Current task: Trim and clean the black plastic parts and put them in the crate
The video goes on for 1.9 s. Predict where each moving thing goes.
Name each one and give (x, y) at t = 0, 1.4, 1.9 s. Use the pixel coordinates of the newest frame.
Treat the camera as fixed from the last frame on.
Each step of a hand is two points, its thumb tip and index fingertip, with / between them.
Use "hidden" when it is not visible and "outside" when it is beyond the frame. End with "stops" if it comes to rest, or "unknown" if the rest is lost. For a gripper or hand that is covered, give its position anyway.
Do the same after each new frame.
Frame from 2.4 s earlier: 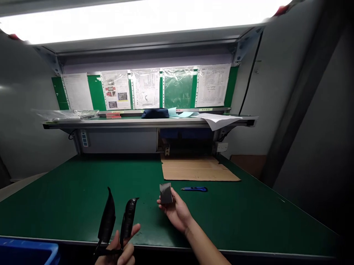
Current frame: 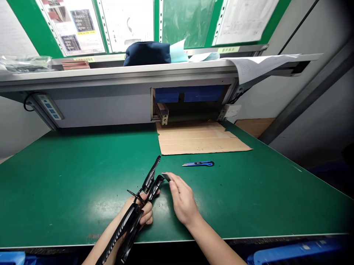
red sanding pad: (166, 177) (162, 191) (172, 196)
bunch of black plastic parts: (138, 208) (138, 210) (149, 221)
left hand: (148, 190)/(154, 198) (149, 190)/(152, 203) (145, 207)/(150, 190)
right hand: (171, 185)/(165, 177) (167, 195)/(159, 185) (173, 195)/(168, 182)

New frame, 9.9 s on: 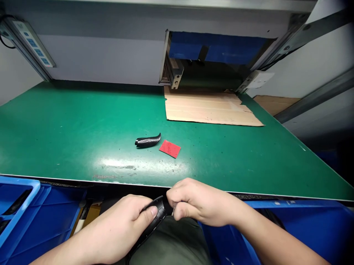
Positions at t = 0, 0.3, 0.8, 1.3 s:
blue utility knife: (185, 186) (187, 184) (189, 185) (191, 180)
bunch of black plastic parts: (153, 218) (151, 206) (149, 203) (154, 203)
left hand: (158, 204)/(161, 221) (153, 189)/(158, 188) (153, 182)/(157, 187) (157, 191)/(165, 191)
right hand: (173, 216)/(182, 213) (166, 213)/(171, 194) (157, 198)/(171, 192) (161, 198)/(172, 195)

